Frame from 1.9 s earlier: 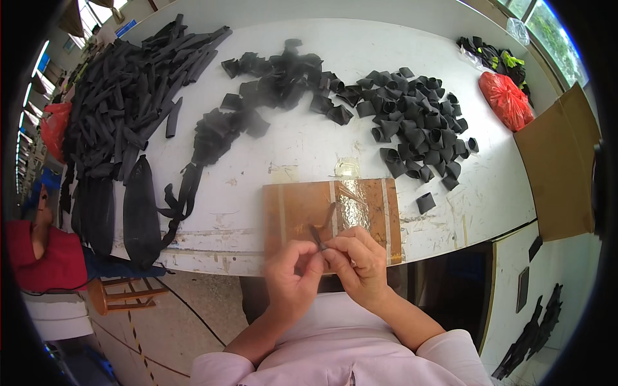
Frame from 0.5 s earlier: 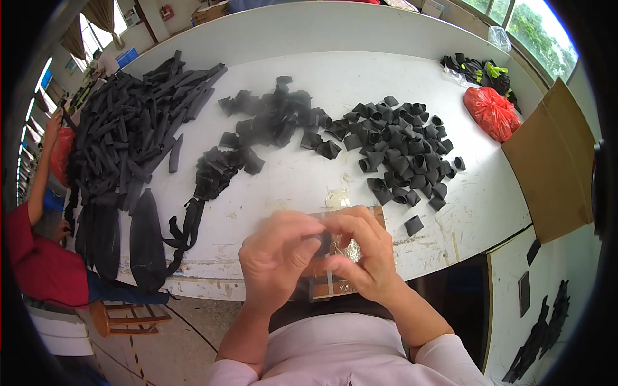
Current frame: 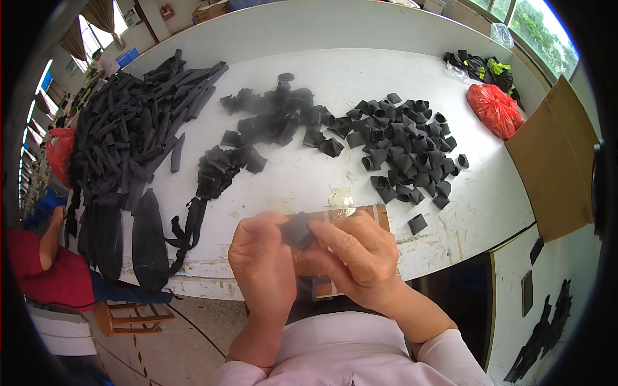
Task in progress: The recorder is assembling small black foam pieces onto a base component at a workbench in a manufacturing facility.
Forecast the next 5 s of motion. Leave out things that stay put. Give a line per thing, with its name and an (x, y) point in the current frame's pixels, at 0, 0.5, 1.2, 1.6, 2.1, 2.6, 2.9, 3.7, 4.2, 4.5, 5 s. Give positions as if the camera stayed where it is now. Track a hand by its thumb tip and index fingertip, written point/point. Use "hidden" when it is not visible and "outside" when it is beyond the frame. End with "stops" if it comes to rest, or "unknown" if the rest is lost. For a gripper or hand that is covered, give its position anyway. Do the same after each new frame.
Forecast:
small black fabric loop: (297, 232) (304, 243) (300, 239) (301, 249) (302, 241) (306, 273) (325, 283) (328, 287) (318, 274) stops
left hand: (266, 226)/(274, 224) (287, 236)/(279, 241) (294, 233)/(284, 230) (303, 248)/(296, 247) (298, 246)/(298, 251) (303, 282)/(295, 277) (321, 301)/(326, 282) (318, 290)/(316, 290) (325, 286)/(316, 290) (308, 273)/(304, 269) (303, 269)/(301, 264)
right hand: (313, 252)/(320, 226) (311, 258)/(316, 230) (321, 246)/(320, 233) (317, 241)/(313, 236) (320, 237)/(318, 230) (356, 254)/(355, 244) (337, 279)/(334, 279) (329, 281)/(328, 268) (325, 291)/(329, 279) (329, 268)/(327, 261) (328, 267)/(328, 279)

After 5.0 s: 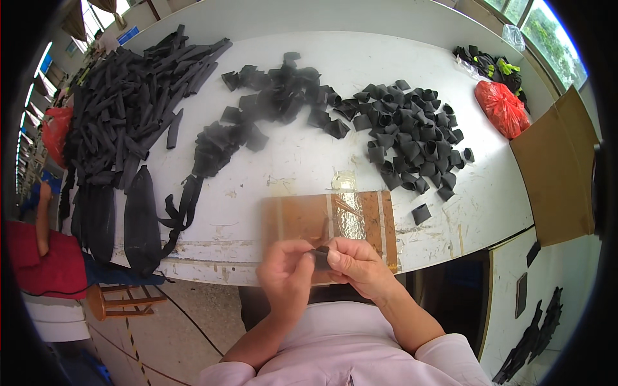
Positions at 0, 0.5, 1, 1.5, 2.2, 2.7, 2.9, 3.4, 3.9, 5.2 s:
small black fabric loop: (321, 258) (320, 228) (308, 228) (312, 227) (331, 219) (347, 237) (342, 244) (344, 242) hidden hidden
left hand: (304, 254)/(303, 249) (299, 224)/(306, 210) (281, 228)/(281, 218) (303, 228)/(303, 216) (310, 233)/(313, 216) (340, 256)/(335, 252) (332, 253)/(327, 252) (332, 251)/(331, 252) (265, 139)/(254, 130) (262, 225)/(267, 215)
right hand: (332, 254)/(330, 266) (328, 208)/(329, 227) (314, 247)/(326, 219) (327, 233)/(331, 222) (340, 230)/(343, 225) (359, 244)/(348, 258) (357, 261)/(362, 255) (358, 250)/(355, 242) (377, 204)/(377, 194) (337, 264)/(339, 256)

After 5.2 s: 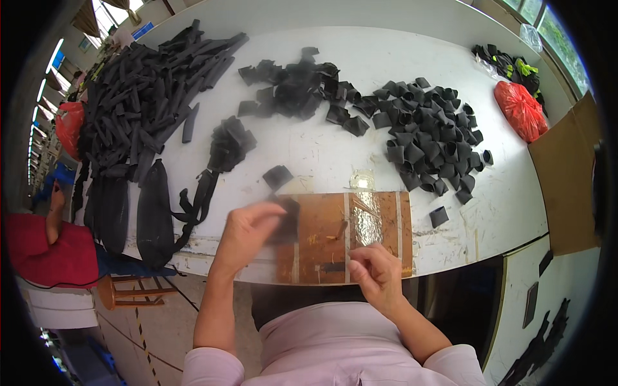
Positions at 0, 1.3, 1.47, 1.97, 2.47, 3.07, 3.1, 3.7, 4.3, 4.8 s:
small black fabric loop: hidden (337, 250) (338, 258) (331, 233) (351, 228) (325, 225) (318, 223) (328, 225) hidden hidden
small black fabric loop: (277, 177) (277, 177) (277, 177) (277, 177) (277, 177) (277, 177) (277, 177) (277, 177) (283, 172) (291, 233)
left hand: (276, 223)/(281, 213) (329, 255)/(327, 249) (329, 262)/(326, 249) (305, 234)/(309, 210) (332, 223)/(334, 206) (300, 221)/(304, 206) (285, 217)/(291, 203) (326, 224)/(326, 209) (276, 173)/(275, 174) (303, 241)/(302, 221)
right hand: (351, 266)/(354, 258) (349, 253)/(349, 247) (347, 256)/(348, 253) (346, 204)/(342, 229) (342, 246)/(357, 210) (333, 242)/(344, 219) (333, 243)/(344, 221) (354, 236)/(353, 232) (367, 243)/(364, 250) (279, 241)/(274, 218)

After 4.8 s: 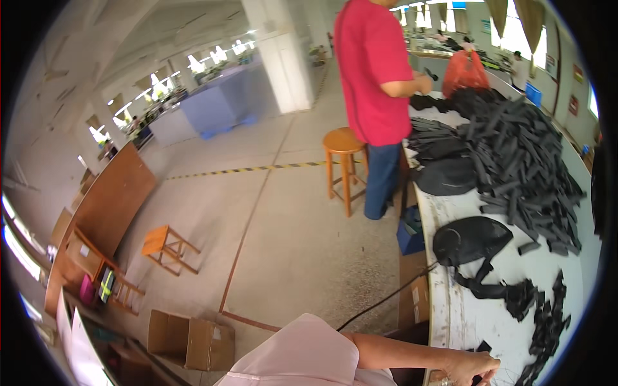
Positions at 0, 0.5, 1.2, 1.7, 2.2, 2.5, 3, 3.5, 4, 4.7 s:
small black fabric loop: (478, 379) (486, 343) outside outside outside outside outside outside hidden hidden
left hand: outside/(483, 383) (480, 362)/(477, 365) (455, 380)/(457, 381) outside outside outside outside outside (514, 384)/(513, 385) (500, 364)/(501, 362)
right hand: (484, 379)/(489, 367) (490, 363)/(483, 363) outside outside outside outside outside unknown

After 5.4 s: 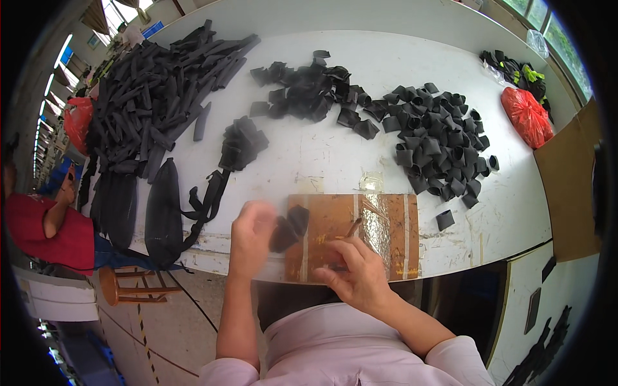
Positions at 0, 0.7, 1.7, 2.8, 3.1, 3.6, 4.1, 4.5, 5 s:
small black fabric loop: (277, 224) (333, 249) (347, 261) (358, 225) (346, 224) (337, 218) (337, 222) (391, 218) (370, 252)
left hand: (271, 217)/(270, 217) (323, 254)/(323, 254) (330, 255)/(328, 246) (344, 216)/(343, 211) (357, 220)/(356, 210) (296, 214)/(310, 208) (329, 218)/(331, 208) (341, 251)/(331, 222) (355, 261)/(351, 260)
right hand: (322, 268)/(330, 251) (344, 265)/(345, 258) (363, 253)/(359, 263) (353, 238)/(364, 220) (354, 231)/(361, 221) (355, 225)/(360, 216) (360, 227)/(363, 225) (407, 222)/(399, 234) (373, 265)/(381, 258)

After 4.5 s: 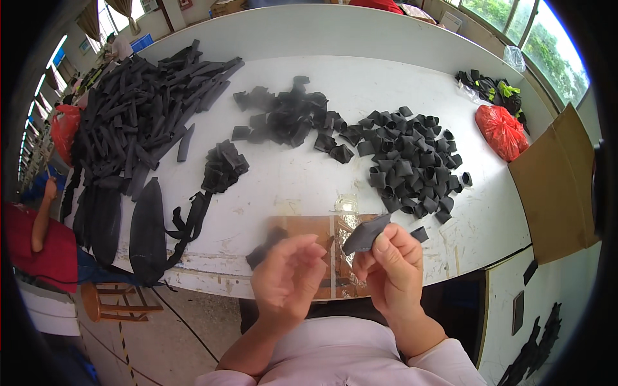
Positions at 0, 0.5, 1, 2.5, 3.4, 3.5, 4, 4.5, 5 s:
small black fabric loop: (366, 234) (348, 267) (361, 242) hidden hidden hidden hidden hidden hidden
small black fabric loop: (276, 238) (276, 238) (276, 238) (334, 278) (338, 271) (334, 265) (325, 249) (335, 245) (319, 245)
left hand: (322, 266)/(312, 240) (335, 276)/(331, 275) (301, 269)/(301, 266) (322, 284)/(319, 280) (322, 269)/(326, 259) (303, 254)/(314, 242) (305, 238)/(313, 222) (326, 243)/(326, 223) (287, 247)/(293, 240)
right hand: (381, 238)/(374, 249) (352, 279)/(359, 272) (376, 244)/(378, 240) (341, 281)/(345, 271) (349, 261)/(344, 275) (349, 256)/(345, 271) (338, 224)/(331, 240) (346, 234)/(347, 227) (330, 252)/(336, 241)

